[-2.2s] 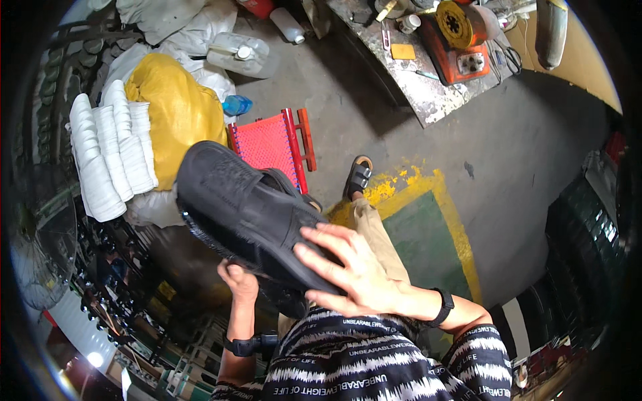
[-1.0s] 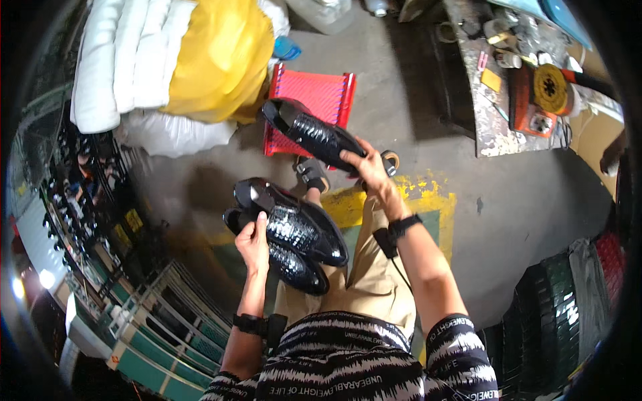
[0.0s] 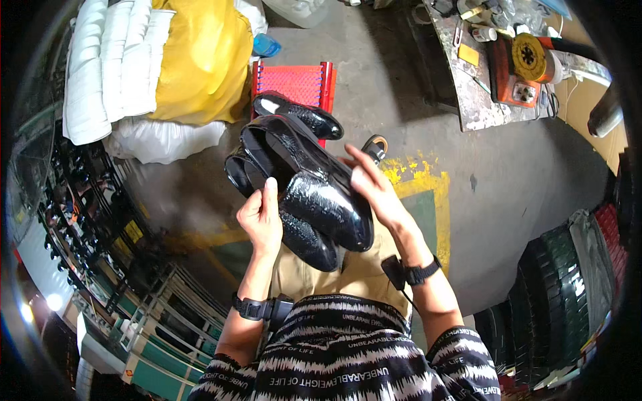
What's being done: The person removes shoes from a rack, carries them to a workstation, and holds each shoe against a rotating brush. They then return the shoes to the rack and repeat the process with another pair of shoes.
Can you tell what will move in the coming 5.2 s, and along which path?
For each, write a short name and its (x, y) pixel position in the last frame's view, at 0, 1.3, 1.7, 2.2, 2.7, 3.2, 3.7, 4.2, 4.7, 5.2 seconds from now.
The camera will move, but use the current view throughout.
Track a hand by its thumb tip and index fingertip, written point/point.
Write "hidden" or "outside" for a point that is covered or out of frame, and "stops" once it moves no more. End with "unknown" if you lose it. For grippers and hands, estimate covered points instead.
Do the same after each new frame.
black patent lace-up shoe: (310, 182) (547, 151) (557, 137) (553, 140) (554, 142) (560, 139) (521, 142) (451, 128) (400, 114) (395, 82)
black patent textured loafer: (291, 229) (388, 182) (391, 175) (388, 174) (379, 171) (373, 171) (375, 177) (377, 177) (373, 181) (422, 177)
left hand: (270, 182)/(269, 206) (374, 132)/(375, 155) (380, 129)/(379, 150) (376, 127)/(377, 149) (367, 124)/(368, 146) (359, 123)/(362, 144) (367, 129)/(370, 144) (402, 141)/(393, 120) (358, 118)/(356, 118) (350, 83)/(349, 84)
right hand: (350, 177)/(351, 148) (545, 187)/(545, 171) (557, 171)/(557, 155) (547, 167)/(545, 159) (546, 168)/(543, 158) (555, 163)/(551, 151) (524, 178)/(522, 163) (464, 182)/(488, 144) (400, 222)/(412, 181) (438, 223)/(457, 195)

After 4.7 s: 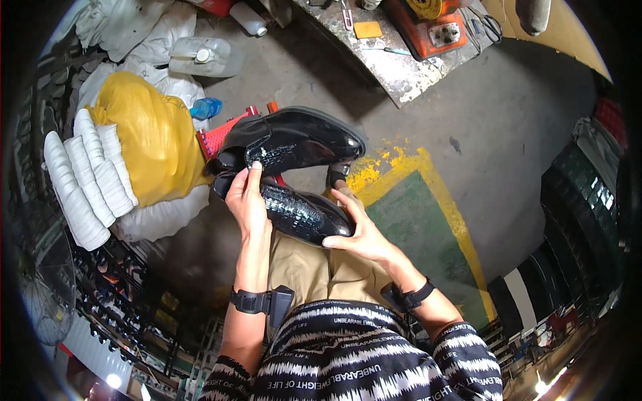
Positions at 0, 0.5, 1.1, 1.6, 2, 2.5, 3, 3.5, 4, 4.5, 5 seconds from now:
black patent dress shoe: (227, 162) (227, 162) (227, 162) (227, 162) (227, 162) (227, 162) (227, 162) (227, 162) (227, 162) (222, 180) (243, 173)
black patent lace-up shoe: (296, 138) (275, 114) (278, 169) (294, 171) (292, 168) (294, 170) (278, 166) (249, 153) (248, 201) (219, 242) (235, 283)
black patent textured loafer: (291, 211) (338, 186) (480, 102) (500, 73) (505, 67) (498, 71) (393, 152) (337, 208) (272, 236) (244, 259) (255, 284)
left hand: (257, 164)/(259, 162) (231, 143)/(236, 141) (238, 179)/(243, 179) (263, 181)/(266, 185) (262, 178)/(265, 182) (266, 179)/(270, 182) (245, 178)/(250, 181) (230, 183)/(230, 175) (249, 237)/(243, 216) (233, 262)/(225, 255) (256, 296)/(246, 294)
right hand: (329, 238)/(337, 191) (375, 222)/(387, 187) (487, 148)/(516, 143) (513, 113)/(518, 110) (515, 103)/(509, 100) (506, 111)/(499, 105) (449, 189)/(441, 153) (397, 207)/(383, 170) (299, 238)/(308, 177) (260, 193)/(253, 174) (255, 173)/(250, 166)

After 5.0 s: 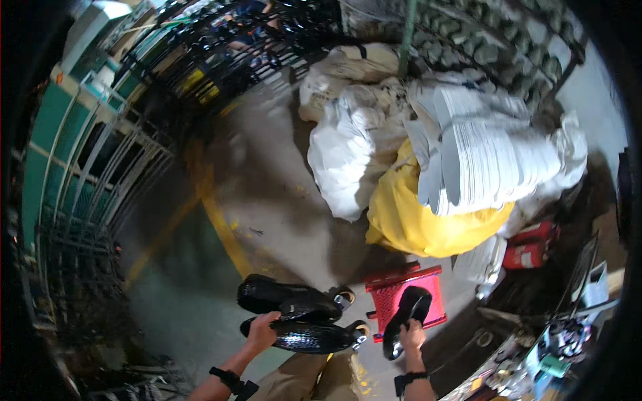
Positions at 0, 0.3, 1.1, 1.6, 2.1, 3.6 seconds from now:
black patent dress shoe: (406, 321) (379, 332) (276, 202) (271, 105) (254, 63) (234, 25)
black patent lace-up shoe: (289, 300) (245, 311) (163, 236) (178, 147) (189, 104) (252, 59)
black patent textured loafer: (299, 336) (269, 341) (180, 245) (191, 149) (198, 106) hidden
left hand: (275, 328)/(279, 316) (242, 338)/(237, 327) (164, 256)/(162, 246) (173, 160)/(170, 158) (180, 114)/(182, 111) (238, 69)/(238, 66)
right hand: (401, 327)/(408, 323) (379, 337)/(390, 332) (278, 190)/(291, 189) (272, 97)/(283, 96) (252, 63)/(260, 62) (225, 37)/(228, 36)

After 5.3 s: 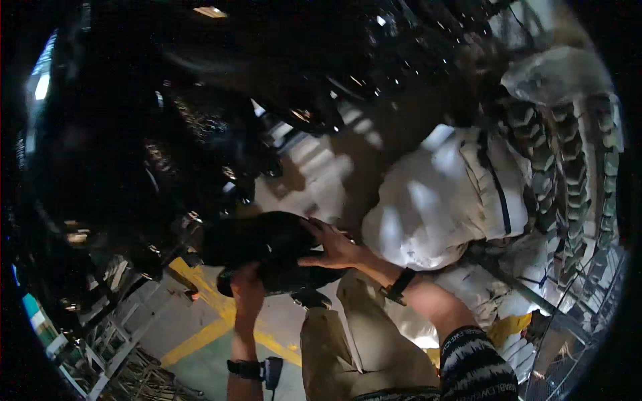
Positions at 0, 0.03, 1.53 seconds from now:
black patent lace-up shoe: (263, 239) (262, 238) (258, 136)
black patent textured loafer: (283, 278) (282, 278) (233, 179)
left hand: (257, 278)/(260, 266) (254, 275)/(257, 263) (204, 173)/(196, 169)
right hand: (302, 250)/(307, 211) (304, 256)/(310, 216) (271, 150)/(271, 145)

